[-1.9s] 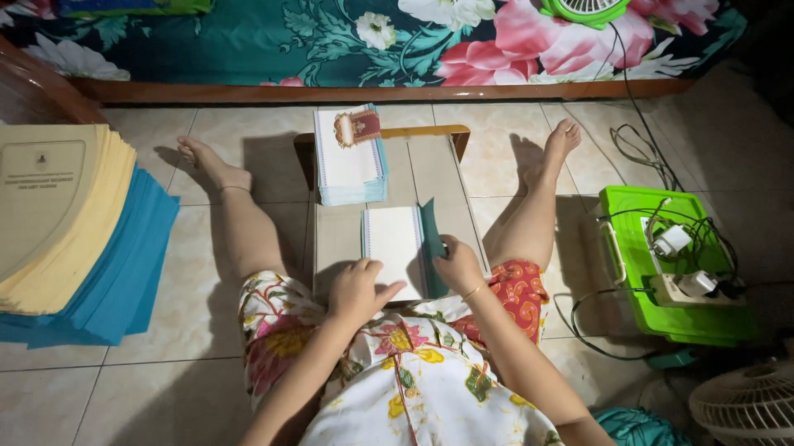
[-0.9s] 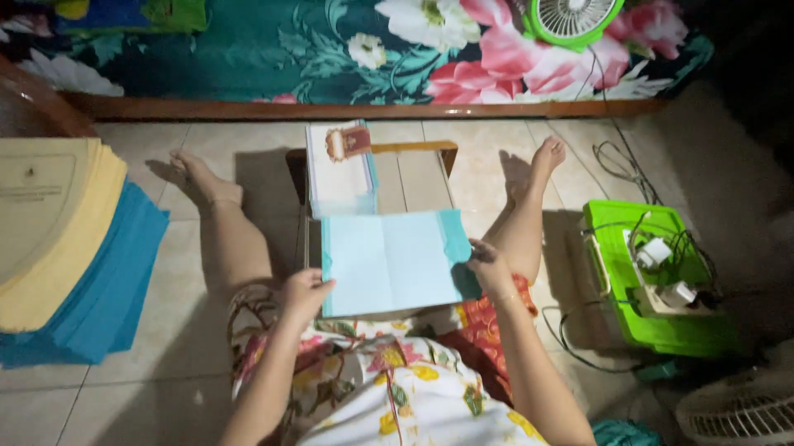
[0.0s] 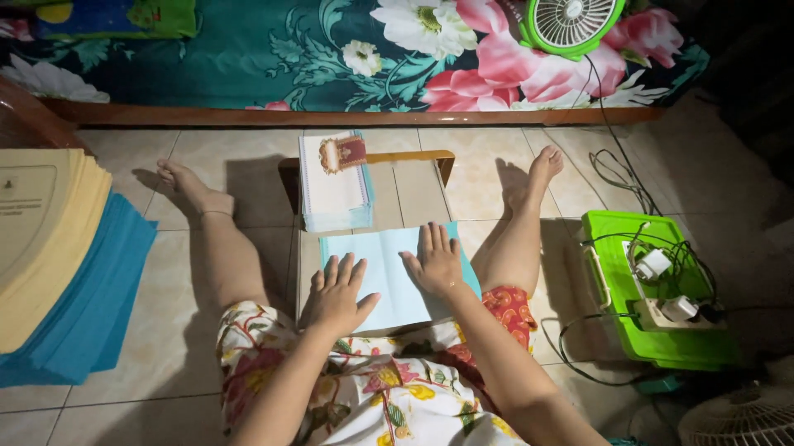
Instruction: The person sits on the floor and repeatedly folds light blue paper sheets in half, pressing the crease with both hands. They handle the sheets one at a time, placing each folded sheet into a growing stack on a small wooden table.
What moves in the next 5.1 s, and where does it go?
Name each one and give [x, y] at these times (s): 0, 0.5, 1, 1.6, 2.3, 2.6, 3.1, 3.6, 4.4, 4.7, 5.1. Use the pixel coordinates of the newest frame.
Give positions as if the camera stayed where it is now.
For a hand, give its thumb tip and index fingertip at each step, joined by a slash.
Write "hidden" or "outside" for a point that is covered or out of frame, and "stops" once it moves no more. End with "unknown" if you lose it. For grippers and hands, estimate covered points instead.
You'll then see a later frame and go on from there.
left hand: [379, 293]/[363, 263] [378, 288]/[362, 256] [368, 290]/[352, 257] [399, 291]/[384, 259] [399, 288]/[380, 252] [397, 289]/[380, 253] [399, 289]/[380, 252] [399, 288]/[380, 255] [393, 297]/[381, 263] [392, 260]/[376, 232] [388, 309]/[381, 274]
right hand: [404, 249]/[427, 226] [424, 297]/[447, 271] [422, 262]/[450, 244] [404, 294]/[427, 264] [423, 320]/[443, 284] [402, 252]/[428, 227] [424, 323]/[441, 287] [399, 252]/[424, 227] [405, 250]/[423, 226] stops

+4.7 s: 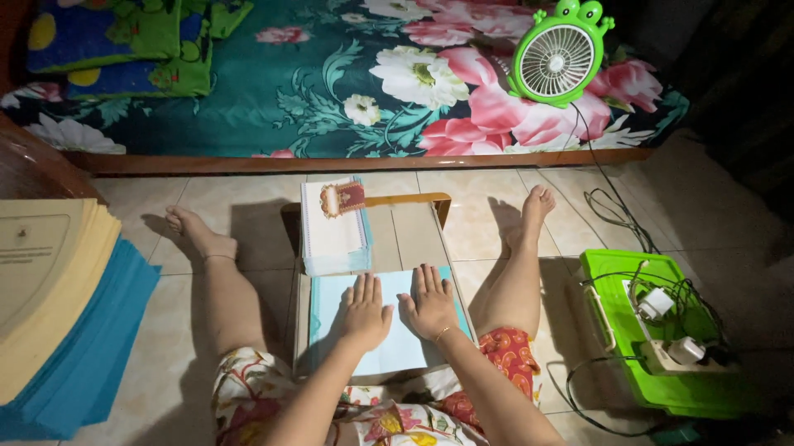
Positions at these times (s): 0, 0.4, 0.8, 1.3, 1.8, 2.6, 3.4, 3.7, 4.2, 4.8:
left hand: [389, 305]/[373, 278] [386, 357]/[379, 320] [393, 308]/[380, 282] [394, 340]/[384, 305] [393, 365]/[383, 323] [398, 355]/[383, 316] [393, 323]/[375, 289] [395, 328]/[375, 296] [397, 326]/[377, 295] [393, 323]/[374, 288]
right hand: [403, 294]/[422, 268] [403, 294]/[420, 267] [408, 293]/[424, 270] [405, 294]/[421, 271] [403, 298]/[421, 271] [402, 298]/[419, 273] [425, 357]/[440, 321] [400, 290]/[427, 270] [410, 351]/[436, 318] [410, 343]/[435, 307]

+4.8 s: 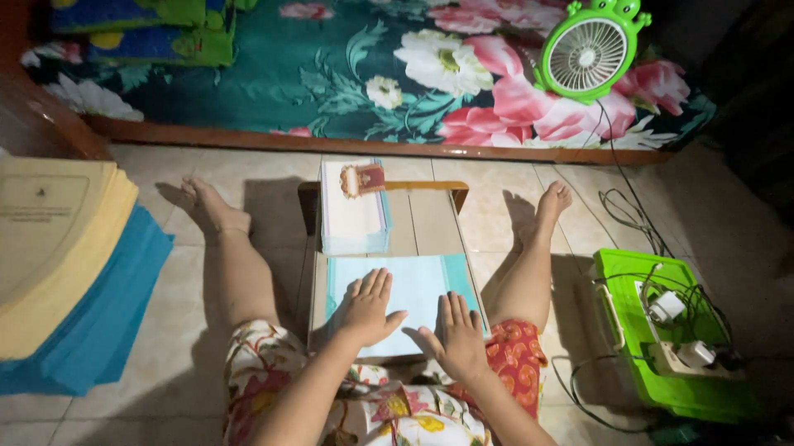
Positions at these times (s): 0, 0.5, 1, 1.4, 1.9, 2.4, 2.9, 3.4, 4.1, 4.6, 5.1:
left hand: [404, 310]/[387, 274] [407, 310]/[388, 278] [408, 311]/[390, 278] [407, 306]/[388, 278] [411, 348]/[400, 308] [405, 299]/[389, 270] [401, 306]/[390, 275] [407, 345]/[397, 308] [411, 345]/[400, 309] [417, 334]/[403, 297] [405, 298]/[389, 271]
right hand: [421, 330]/[447, 297] [411, 268]/[441, 251] [417, 317]/[442, 293] [410, 279]/[436, 260] stops

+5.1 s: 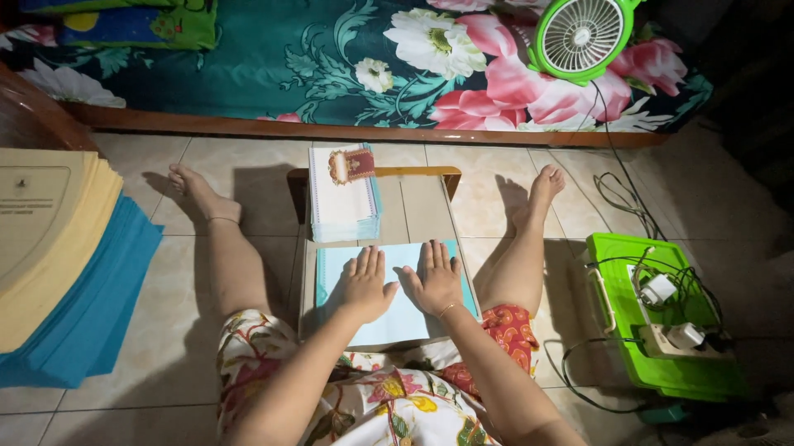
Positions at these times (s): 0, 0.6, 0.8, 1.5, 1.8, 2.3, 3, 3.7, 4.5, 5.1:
light blue invitation card: [392, 292] [391, 299] [391, 297] [403, 299] [401, 290] [424, 227] [419, 180] [416, 161] [430, 203] [430, 203]
light blue invitation card: [344, 183] [344, 183] [344, 183] [344, 183] [344, 183] [344, 183] [344, 183] [344, 183] [356, 207] [385, 236]
left hand: [396, 280]/[380, 254] [367, 288]/[352, 261] [374, 289]/[353, 263] [348, 292]/[317, 270] [348, 295]/[326, 262] [365, 267]/[357, 245] [373, 272]/[368, 255] [386, 284]/[384, 257] [326, 248]/[320, 251] [385, 275]/[360, 270]
right hand: [405, 264]/[428, 245] [404, 266]/[428, 247] [405, 265]/[429, 246] [405, 266]/[430, 245] [412, 278]/[428, 244] [419, 235]/[412, 219] [456, 195]/[455, 197] [409, 209]/[420, 194] [384, 218]/[392, 213] [388, 291]/[392, 271]

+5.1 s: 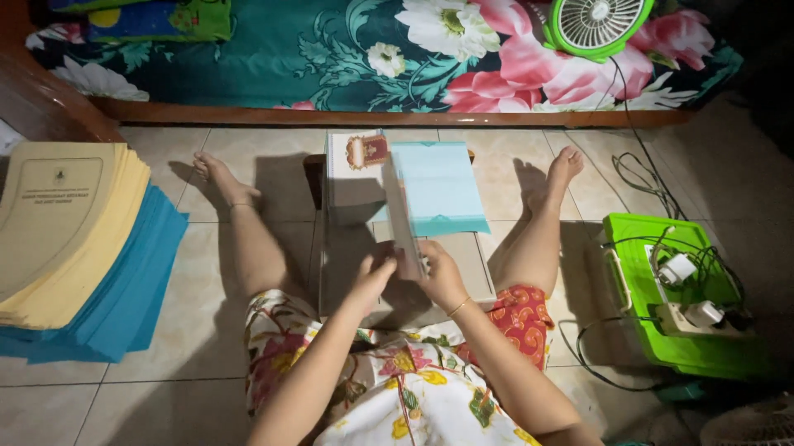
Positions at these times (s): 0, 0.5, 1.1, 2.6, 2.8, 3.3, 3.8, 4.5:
light blue invitation card: [401, 217] [400, 224] [411, 223] [431, 198] [429, 192] [401, 261] [396, 267] [393, 265]
left hand: [401, 254]/[377, 251] [372, 245]/[356, 247] [368, 256]/[364, 256] [361, 238]/[359, 233] [380, 252]/[376, 249] [329, 220]/[327, 213] [333, 238]/[316, 225] [409, 286]/[400, 253]
right hand: [404, 269]/[408, 250] [466, 243]/[459, 240] [476, 238]/[480, 236] [475, 166]/[475, 176] [484, 179]/[483, 180] [485, 246]/[487, 231] [455, 276]/[460, 257] [427, 288]/[436, 259]

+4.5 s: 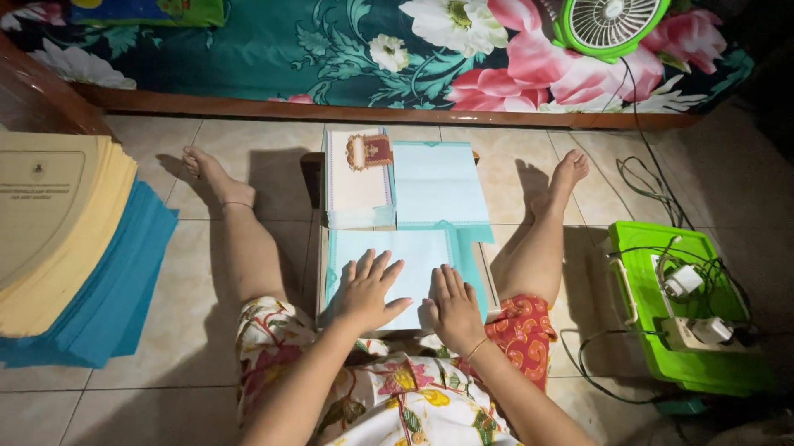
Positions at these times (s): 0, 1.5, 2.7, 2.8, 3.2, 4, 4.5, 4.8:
left hand: [411, 300]/[402, 263] [395, 281]/[370, 253] [380, 280]/[372, 253] [380, 281]/[372, 254] [381, 280]/[373, 252] [382, 281]/[374, 254] [392, 274]/[383, 246] [402, 286]/[396, 254]
right hand: [429, 301]/[439, 270] [425, 296]/[440, 263] [389, 262]/[388, 235] [388, 264]/[389, 240] [396, 315]/[388, 283] [412, 313]/[402, 280] [434, 262]/[445, 236] [434, 262]/[446, 236]

